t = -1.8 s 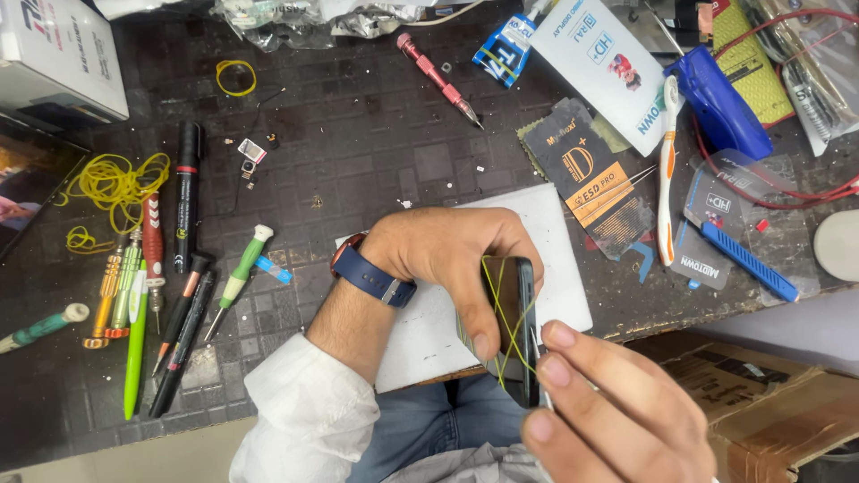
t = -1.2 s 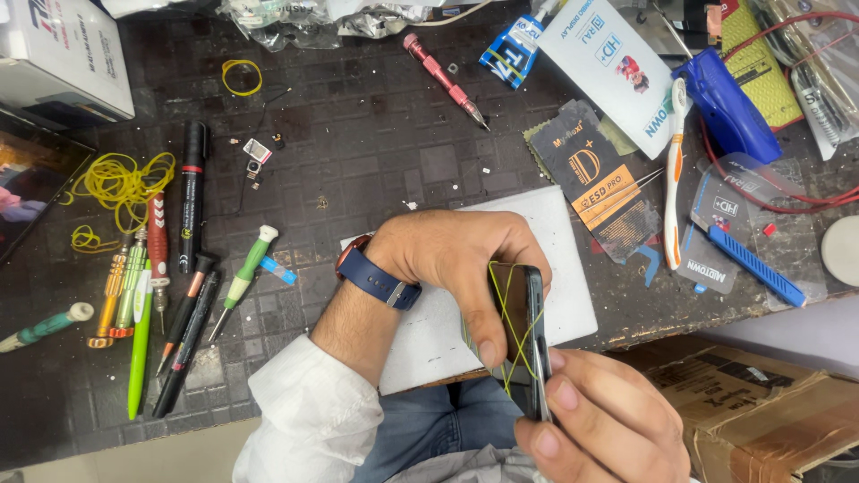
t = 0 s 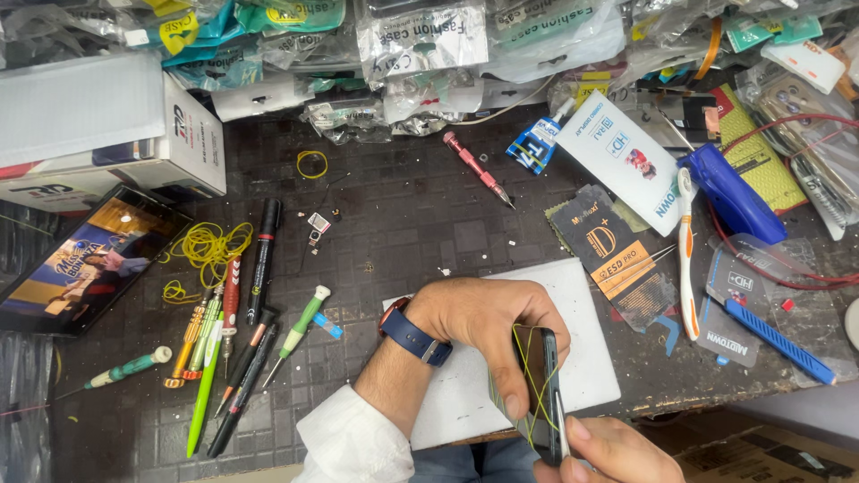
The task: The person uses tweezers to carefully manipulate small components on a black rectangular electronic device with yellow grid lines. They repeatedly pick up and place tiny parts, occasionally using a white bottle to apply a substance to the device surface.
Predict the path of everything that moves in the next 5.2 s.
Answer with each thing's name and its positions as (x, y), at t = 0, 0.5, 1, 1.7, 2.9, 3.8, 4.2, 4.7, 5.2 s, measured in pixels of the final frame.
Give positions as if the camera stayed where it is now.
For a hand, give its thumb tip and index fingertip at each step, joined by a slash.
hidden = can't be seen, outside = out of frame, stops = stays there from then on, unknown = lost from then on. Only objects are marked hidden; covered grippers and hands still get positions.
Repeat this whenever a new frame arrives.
black smartphone wrapped in yellow rubber bands: (540, 392) (532, 398) (513, 378) (556, 410) (562, 425) (558, 428) stops
metal tweezers: (564, 432) (551, 428) (733, 474) (773, 445) (736, 430) (728, 442) (728, 435) (683, 482) (594, 465)
left hand: (510, 418)/(534, 386) (507, 425)/(515, 379) (493, 416)/(498, 354) (529, 431)/(552, 392) (532, 445)/(528, 389) (532, 448)/(522, 383) stops
right hand: (566, 462)/(571, 424) (560, 470)/(570, 428) outside/(748, 450) (779, 442)/(786, 433) (704, 424)/(722, 364) (674, 429)/(682, 405) (660, 422)/(663, 404) (606, 450)/(621, 424) (618, 481)/(631, 456)

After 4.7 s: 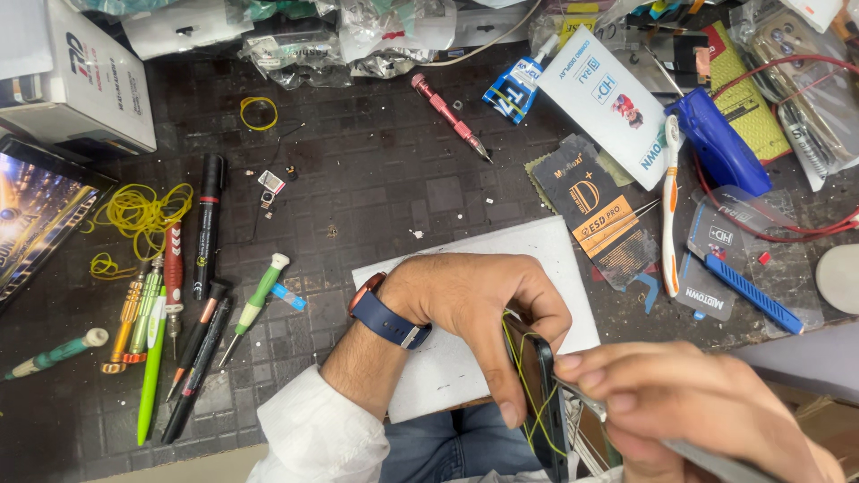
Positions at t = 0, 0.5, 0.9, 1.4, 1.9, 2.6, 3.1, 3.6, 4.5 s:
black smartphone wrapped in yellow rubber bands: (537, 393) (534, 393) (538, 389) (536, 387) (539, 390) (543, 387) (546, 384) (547, 379) (529, 348)
metal tweezers: (671, 445) (575, 426) (719, 406) (713, 386) (572, 416) (617, 421) (705, 384) (652, 429) (610, 42)
left hand: (513, 417)/(498, 343) (510, 418)/(497, 346) (511, 413)/(499, 344) (508, 409)/(502, 351) (512, 415)/(505, 353) (515, 409)/(516, 359) (516, 406)/(520, 357) (518, 401)/(526, 360) (511, 376)/(509, 330)
right hand: (590, 414)/(607, 388) (599, 441)/(613, 416) (677, 413)/(671, 381) (625, 399)/(620, 372) (559, 439)/(586, 425) (644, 432)/(689, 428) (652, 385)/(653, 340) (559, 377)/(590, 362) (592, 66)/(568, 80)

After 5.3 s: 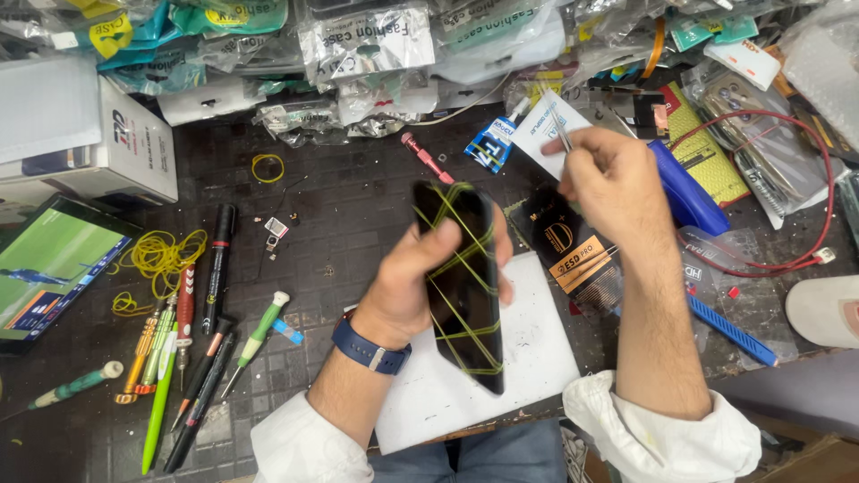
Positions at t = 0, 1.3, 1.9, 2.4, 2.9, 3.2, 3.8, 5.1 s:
black smartphone wrapped in yellow rubber bands: (460, 286) (477, 273) (462, 254) (424, 342) (444, 360) (442, 361) (442, 358) (439, 366)
metal tweezers: (560, 126) (618, 124) (606, 130) (602, 129) (600, 127) (593, 133) (603, 127) (606, 128)
left hand: (449, 225)/(488, 227) (467, 218)/(514, 210) (434, 196)/(453, 179) (378, 345)/(376, 321) (423, 386)/(399, 349) (425, 397)/(367, 376) (451, 441)/(348, 338) (495, 338)/(481, 302)
right hand: (577, 157)/(550, 152) (596, 145)/(601, 140) (588, 146)/(594, 142) (589, 149)/(596, 149) (582, 145)/(592, 145) (581, 152)/(590, 153) (588, 143)/(598, 145) (597, 138)/(599, 141)

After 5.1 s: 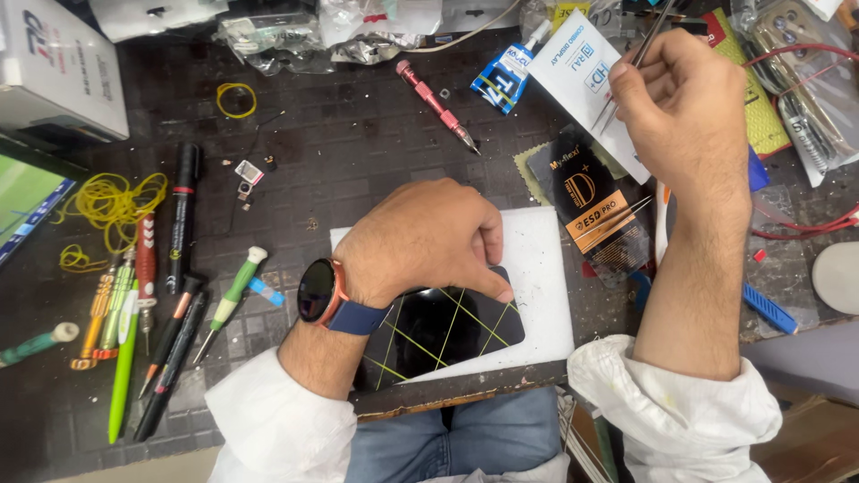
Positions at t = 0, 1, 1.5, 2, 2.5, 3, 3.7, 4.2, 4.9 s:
metal tweezers: (639, 59) (691, 38) (638, 260) (600, 294) (601, 296) (597, 297) (598, 302) (598, 301) (593, 320)
left hand: (499, 300)/(484, 260) (488, 283)/(506, 291) (491, 290)/(505, 275) (493, 291)/(501, 271) stops
right hand: (627, 72)/(629, 76) (694, 24)/(698, 17) (593, 263)/(605, 251) (562, 296)/(576, 282) (555, 297)/(570, 288) (551, 297)/(566, 290) (550, 306)/(561, 298) (551, 305)/(560, 299) (538, 312)/(548, 306)

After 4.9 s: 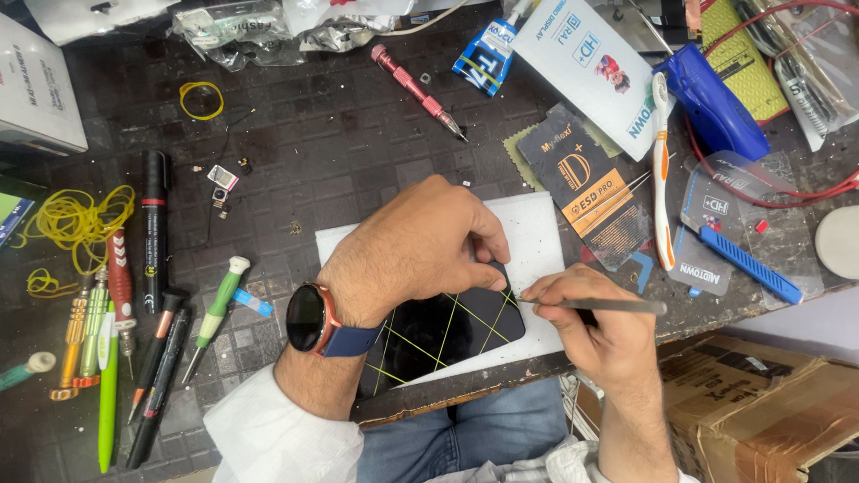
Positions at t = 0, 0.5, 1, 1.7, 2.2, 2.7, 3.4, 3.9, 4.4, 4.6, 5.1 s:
metal tweezers: (593, 305) (593, 310) (590, 336) (568, 375) (576, 369) (572, 372) (626, 339) (623, 273) stops
left hand: (495, 285)/(500, 257) (493, 284)/(499, 256) (493, 284)/(499, 259) (494, 282)/(500, 256) (495, 283)/(498, 255) (492, 283)/(499, 260) (493, 285)/(502, 264) (484, 324)/(507, 265) (480, 311)/(505, 269) stops
right hand: (537, 300)/(547, 294) (537, 299)/(550, 293) (537, 311)/(544, 312) (528, 334)/(534, 319) (532, 323)/(536, 322) (526, 328)/(548, 341) (572, 315)/(594, 308) (589, 280)/(584, 267) stops

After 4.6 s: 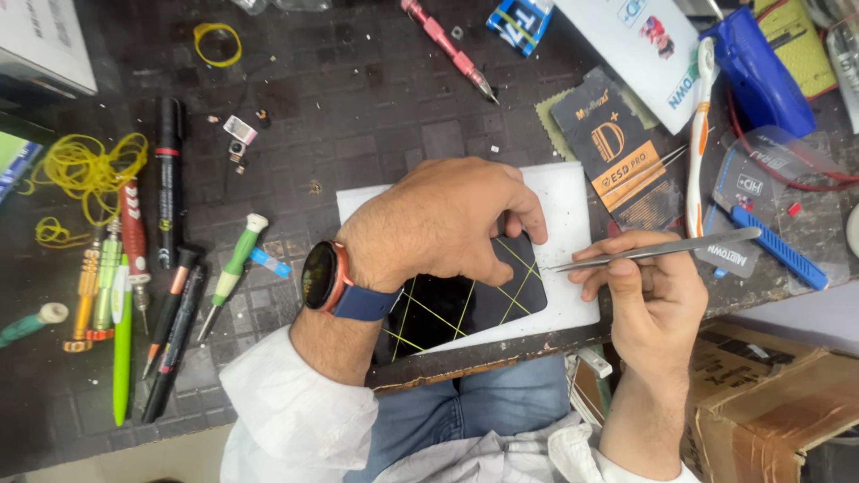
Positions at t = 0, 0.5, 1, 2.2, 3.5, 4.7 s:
left hand: (497, 281)/(528, 241) (501, 281)/(528, 238) (504, 275)/(531, 237) (533, 222)/(523, 218) (480, 193)/(500, 163) (511, 152)/(519, 139)

